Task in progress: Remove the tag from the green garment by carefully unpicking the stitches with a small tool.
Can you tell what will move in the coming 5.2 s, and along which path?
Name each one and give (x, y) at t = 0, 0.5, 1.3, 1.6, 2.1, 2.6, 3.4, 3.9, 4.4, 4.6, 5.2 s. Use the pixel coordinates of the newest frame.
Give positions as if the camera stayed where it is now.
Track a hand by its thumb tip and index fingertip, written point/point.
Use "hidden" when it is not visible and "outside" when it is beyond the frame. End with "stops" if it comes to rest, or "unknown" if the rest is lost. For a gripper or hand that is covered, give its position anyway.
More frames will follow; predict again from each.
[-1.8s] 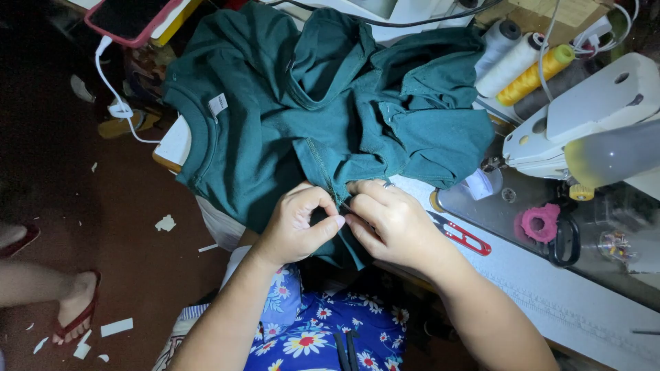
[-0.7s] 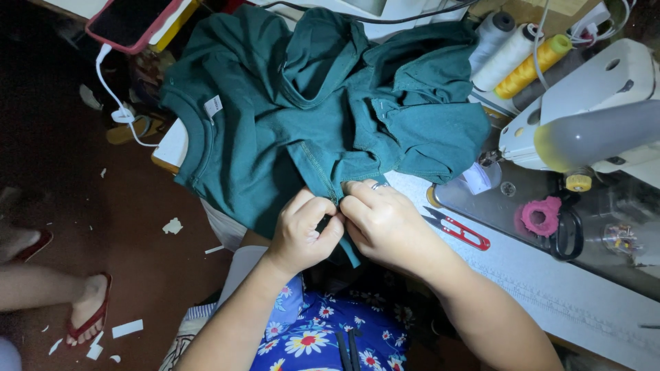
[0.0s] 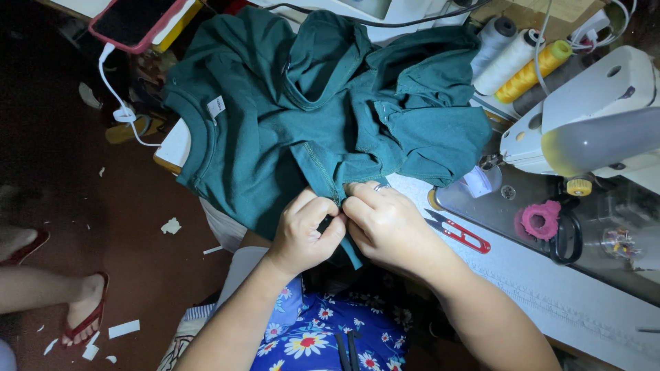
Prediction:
left hand: (337, 215)/(334, 219) (338, 214)/(334, 219) (339, 214)/(334, 219) (340, 214)/(334, 219) (338, 215)/(333, 219) (334, 214)/(330, 218) (327, 206)/(322, 211) (326, 206)/(322, 211) (328, 211)/(325, 215) (328, 213)/(327, 218) (330, 218)/(328, 222)
right hand: (350, 216)/(346, 213) (350, 217)/(347, 215) (350, 216)/(346, 213) (351, 218)/(346, 214) (350, 222)/(344, 216) (346, 217)/(342, 212) (344, 216)/(340, 205) (345, 216)/(336, 201) (344, 218)/(337, 208) (343, 220)/(338, 212) (345, 224)/(341, 218)

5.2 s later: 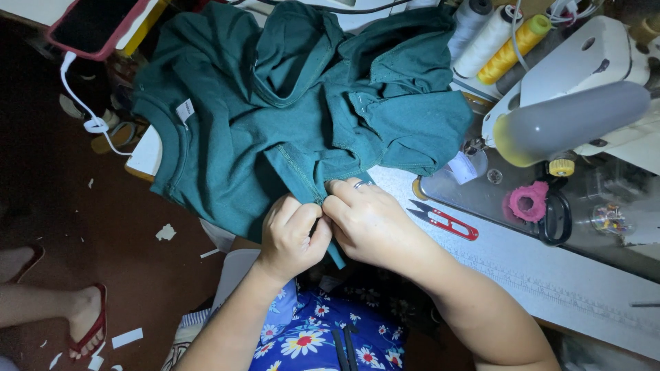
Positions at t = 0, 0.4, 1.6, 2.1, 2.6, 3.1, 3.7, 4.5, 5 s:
left hand: (318, 214)/(317, 219) (320, 217)/(319, 219) (318, 217)/(316, 223) (317, 217)/(315, 224) (316, 215)/(314, 222) (316, 213)/(310, 220) stops
right hand: (335, 219)/(331, 213) (335, 220)/(330, 214) (334, 222)/(328, 211) (334, 223)/(328, 212) (333, 219)/(326, 208) (331, 217)/(323, 204) stops

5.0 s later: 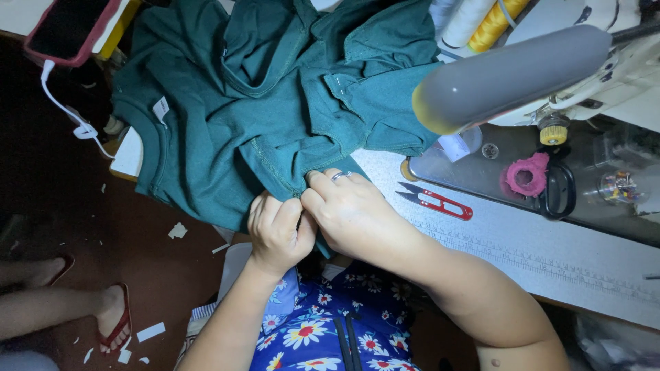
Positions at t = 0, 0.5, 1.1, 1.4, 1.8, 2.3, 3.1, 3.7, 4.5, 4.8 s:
left hand: (304, 206)/(298, 215) (300, 205)/(296, 213) (293, 205)/(293, 211) (295, 206)/(292, 213) (293, 206)/(292, 212) (295, 207)/(290, 213) (294, 210)/(293, 220) (305, 208)/(303, 202) (315, 223)/(293, 172) (303, 214)/(290, 182)
right hand: (320, 209)/(310, 198) (316, 209)/(308, 198) (315, 209)/(305, 197) (315, 210)/(305, 199) (313, 209)/(303, 199) (310, 208)/(303, 199) (311, 211)/(307, 204) (327, 196)/(330, 197) (316, 185)/(329, 196) (314, 195)/(329, 204)

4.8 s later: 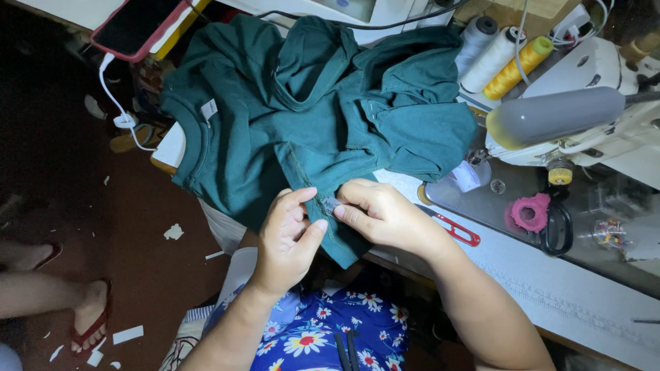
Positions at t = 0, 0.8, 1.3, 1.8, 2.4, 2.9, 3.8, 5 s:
silver razor blade: (332, 206) (336, 207) (337, 208) (336, 207) (335, 207) (337, 212) (330, 215) (323, 219)
left hand: (320, 222)/(313, 191) (326, 228)/(314, 188) (329, 233)/(315, 186) (332, 235)/(318, 184) (334, 237)/(319, 184) (334, 238)/(321, 184) (330, 236)/(321, 188) (323, 232)/(320, 192)
right hand: (335, 205)/(346, 216) (338, 209)/(341, 214) (336, 210)/(341, 218) (335, 209)/(340, 218) (334, 210)/(342, 219) (336, 212)/(348, 220) (331, 217)/(338, 222) (330, 223)/(327, 222)

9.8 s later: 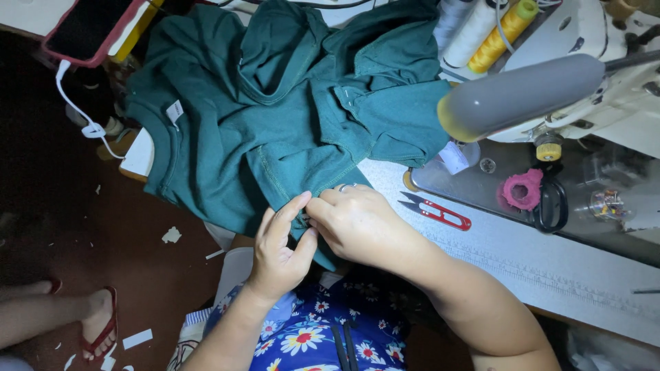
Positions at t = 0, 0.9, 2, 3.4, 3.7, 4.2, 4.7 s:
silver razor blade: (308, 221) (306, 211) (314, 205) (315, 202) (304, 197) (301, 199) (306, 196)
left hand: (312, 227)/(307, 197) (312, 228)/(295, 200) (310, 230)/(293, 185) (307, 230)/(293, 173) (294, 213)/(280, 223) (284, 208)/(274, 220) (277, 220)/(287, 218)
right hand: (319, 219)/(319, 219) (311, 210)/(316, 208) (311, 205)/(319, 210) (313, 201)/(325, 210) (311, 195)/(319, 201) (308, 197)/(314, 202) (314, 197)/(316, 200)

